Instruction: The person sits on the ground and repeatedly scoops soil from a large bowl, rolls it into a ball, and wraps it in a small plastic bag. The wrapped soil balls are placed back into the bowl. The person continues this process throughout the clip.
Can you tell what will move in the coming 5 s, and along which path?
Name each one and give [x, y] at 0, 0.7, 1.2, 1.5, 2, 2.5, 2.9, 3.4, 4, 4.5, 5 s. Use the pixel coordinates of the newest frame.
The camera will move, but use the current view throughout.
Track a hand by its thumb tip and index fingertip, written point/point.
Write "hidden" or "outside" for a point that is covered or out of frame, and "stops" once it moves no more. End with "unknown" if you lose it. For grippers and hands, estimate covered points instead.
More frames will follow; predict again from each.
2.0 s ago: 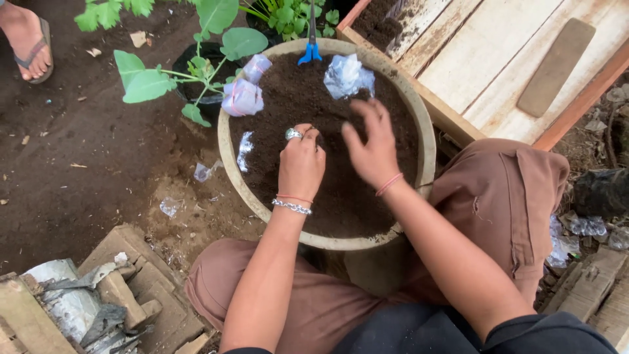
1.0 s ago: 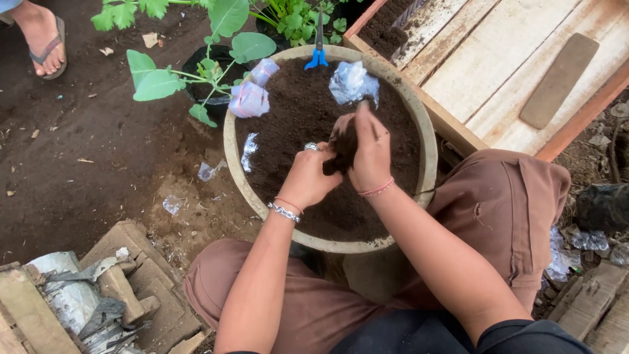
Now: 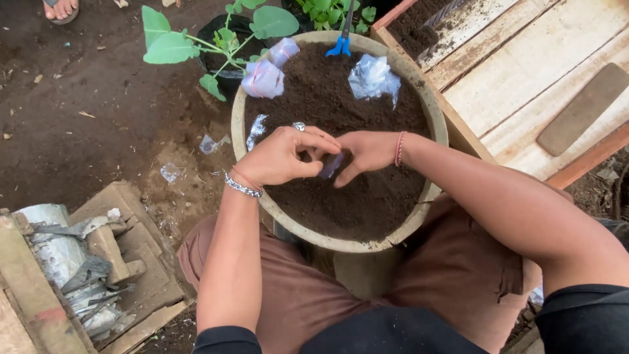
small clear plastic bag: [332, 164] [336, 135] [298, 119] [295, 122] [344, 146] [354, 151] [360, 156] [357, 150] [331, 131] [334, 133] [419, 31]
left hand: [319, 166]/[339, 150] [356, 150]/[348, 123] [324, 119]/[315, 112] [314, 126]/[304, 111] [359, 152]/[355, 136] [377, 162]/[371, 152] [375, 168]/[373, 150] [373, 157]/[369, 141] [351, 142]/[348, 116] [352, 145]/[351, 116] [340, 141]/[330, 125]
right hand: [333, 183]/[323, 165] [321, 135]/[317, 122] [317, 160]/[312, 137] [328, 209]/[320, 194] [348, 69]/[346, 88] [351, 73]/[345, 94] [371, 55]/[358, 79] [355, 91]/[331, 96] [350, 150]/[332, 131] [328, 149]/[326, 134] [405, 43]/[406, 40]

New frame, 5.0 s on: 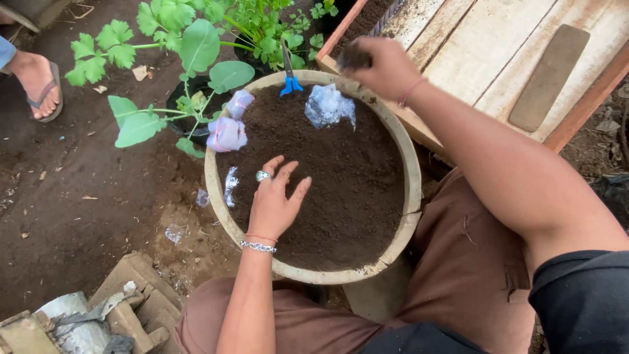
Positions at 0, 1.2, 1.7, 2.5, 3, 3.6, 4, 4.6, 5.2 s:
small clear plastic bag: [353, 59] [387, 48] [382, 48] hidden hidden hidden hidden hidden hidden
small clear plastic bag: hidden hidden hidden [319, 103] [290, 128] [280, 140] [282, 142] [267, 130] [260, 144]
left hand: [306, 180]/[297, 164] [314, 184]/[308, 167] [314, 185]/[306, 167] [284, 176]/[290, 150] [283, 150]/[267, 129] [271, 154]/[276, 148] [280, 155]/[269, 147] [264, 150]/[251, 132] [262, 155]/[254, 140]
right hand: [343, 73]/[343, 71] [388, 60]/[377, 36] [381, 67]/[372, 34] [318, 105]/[295, 78] [278, 113]/[279, 112] [278, 132]/[261, 116] [271, 128]/[267, 115] [276, 113]/[268, 104] [297, 163]/[293, 167]

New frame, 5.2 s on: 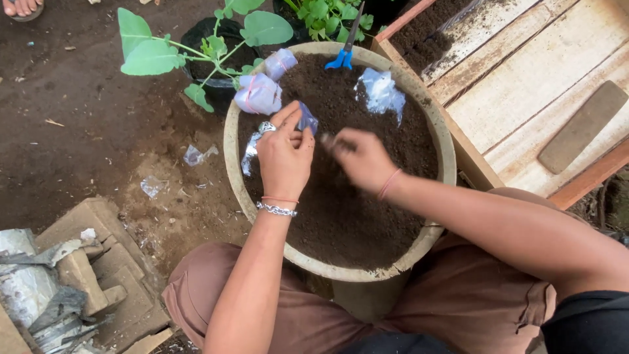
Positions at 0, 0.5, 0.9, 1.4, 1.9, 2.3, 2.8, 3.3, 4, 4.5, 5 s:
small clear plastic bag: [306, 120] [321, 134] [332, 145] [319, 150] [341, 170] [355, 203] [355, 172] [320, 149] [358, 180] [352, 162] [380, 86]
left hand: [305, 132]/[300, 113] [338, 162]/[329, 150] [334, 152]/[335, 136] [324, 156]/[325, 138] [338, 178]/[339, 166] [346, 206]/[367, 191] [359, 201]/[353, 152] [344, 153]/[329, 134] [374, 191]/[364, 171] [373, 178]/[370, 145] [349, 152]/[340, 123]
right hand: [336, 150]/[329, 153] [344, 89]/[332, 117] [328, 214]/[334, 179] [359, 134]/[349, 149] [366, 135]/[342, 157] [369, 208]/[351, 188] [343, 188]/[341, 165] [319, 243]/[317, 213] [404, 113]/[383, 139] [371, 184]/[350, 167] [368, 97]/[371, 95]

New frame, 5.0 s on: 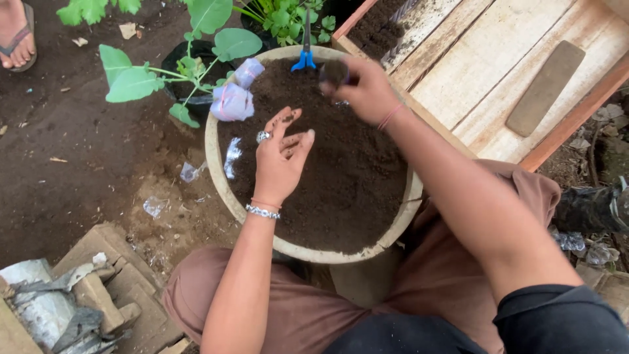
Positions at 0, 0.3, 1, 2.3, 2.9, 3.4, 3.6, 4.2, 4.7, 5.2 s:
small clear plastic bag: [334, 74] outside [408, 27] hidden hidden hidden hidden hidden hidden hidden
small clear plastic bag: hidden hidden hidden [335, 73] [292, 93] [292, 94] [297, 113] [284, 95] [278, 105] [299, 130]
left hand: [310, 136]/[302, 113] [335, 149]/[332, 125] [342, 146]/[343, 123] [321, 145]/[319, 124] [296, 107]/[298, 100] [296, 108]/[298, 109] [303, 118]/[302, 120] [280, 110]/[271, 105] [271, 118]/[268, 100] [299, 138]/[301, 127]
right hand: [325, 85]/[328, 83] outside [409, 44]/[398, 23] [330, 65]/[329, 63] [299, 91]/[290, 71] [295, 100]/[293, 95] [300, 115]/[287, 91] [299, 88]/[295, 68] [316, 212]/[300, 194] [301, 82]/[299, 100]

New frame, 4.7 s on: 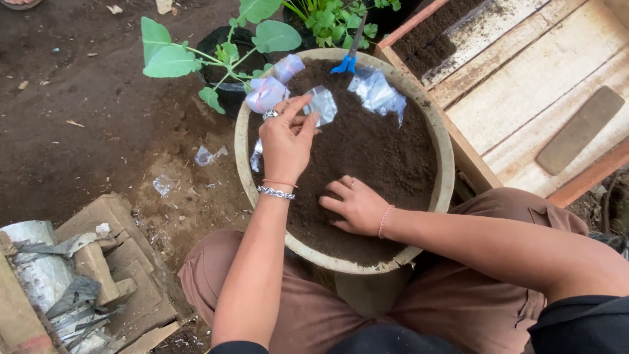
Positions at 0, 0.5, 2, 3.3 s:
small clear plastic bag: [319, 105] [334, 134] [350, 163] [355, 156]
left hand: [311, 118]/[310, 99] [333, 142]/[336, 131] [348, 168]/[358, 158] [363, 182]/[355, 135]
right hand: [333, 218]/[320, 197] [354, 87]/[346, 105] [386, 111]/[373, 142] [346, 170]/[340, 157]

